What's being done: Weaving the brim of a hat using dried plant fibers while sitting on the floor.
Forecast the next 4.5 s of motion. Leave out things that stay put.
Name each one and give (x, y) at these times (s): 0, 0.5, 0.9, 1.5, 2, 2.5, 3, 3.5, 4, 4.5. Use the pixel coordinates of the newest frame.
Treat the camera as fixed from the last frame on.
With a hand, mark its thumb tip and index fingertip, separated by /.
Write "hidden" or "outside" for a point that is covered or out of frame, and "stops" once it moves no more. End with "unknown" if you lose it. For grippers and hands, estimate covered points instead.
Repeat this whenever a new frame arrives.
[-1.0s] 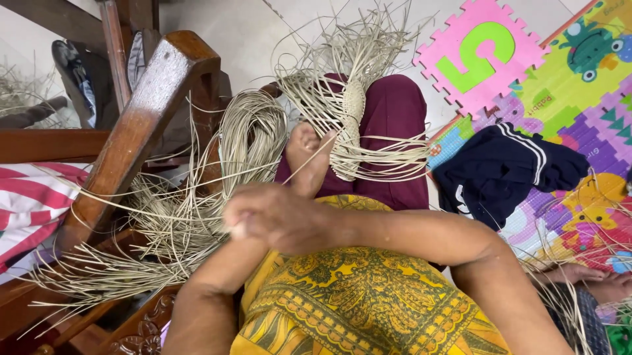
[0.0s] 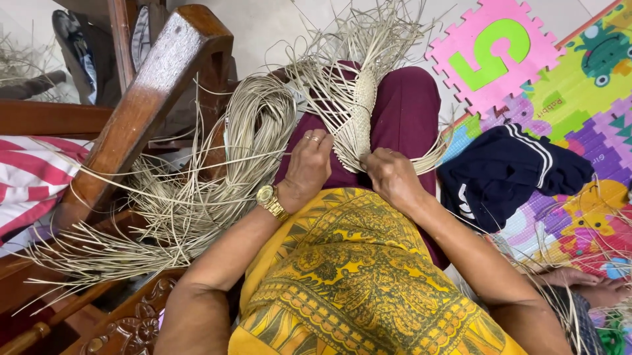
left hand: (329, 144)/(332, 137) (334, 139)/(326, 139) (335, 143)/(339, 140) (335, 143)/(340, 142) (334, 143)/(339, 143) (336, 142)/(339, 137) (333, 140)/(340, 136) (339, 141)/(346, 142) stops
right hand: (368, 162)/(362, 163) (370, 182)/(368, 190) (375, 145)/(370, 125) (364, 139)/(362, 112) (338, 140)/(340, 134) (334, 141)/(342, 140) (345, 141)/(342, 136) (364, 149)/(357, 135) (347, 141)/(338, 133) (348, 110)/(344, 114)

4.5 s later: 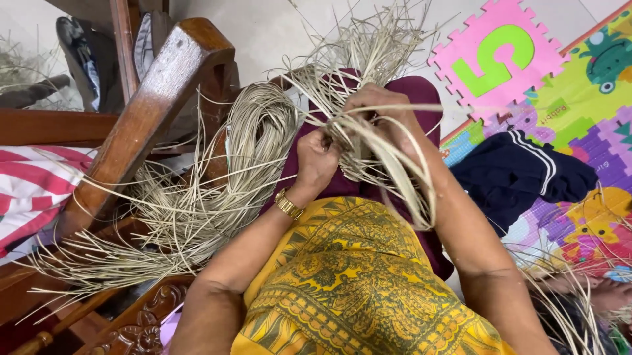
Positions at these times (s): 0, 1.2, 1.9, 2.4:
left hand: (338, 145)/(342, 147) (348, 154)/(354, 150) (339, 148)/(353, 139) (340, 149)/(351, 133)
right hand: (346, 118)/(343, 122) (347, 142)/(344, 120) (362, 155)/(356, 144) (360, 133)/(352, 129)

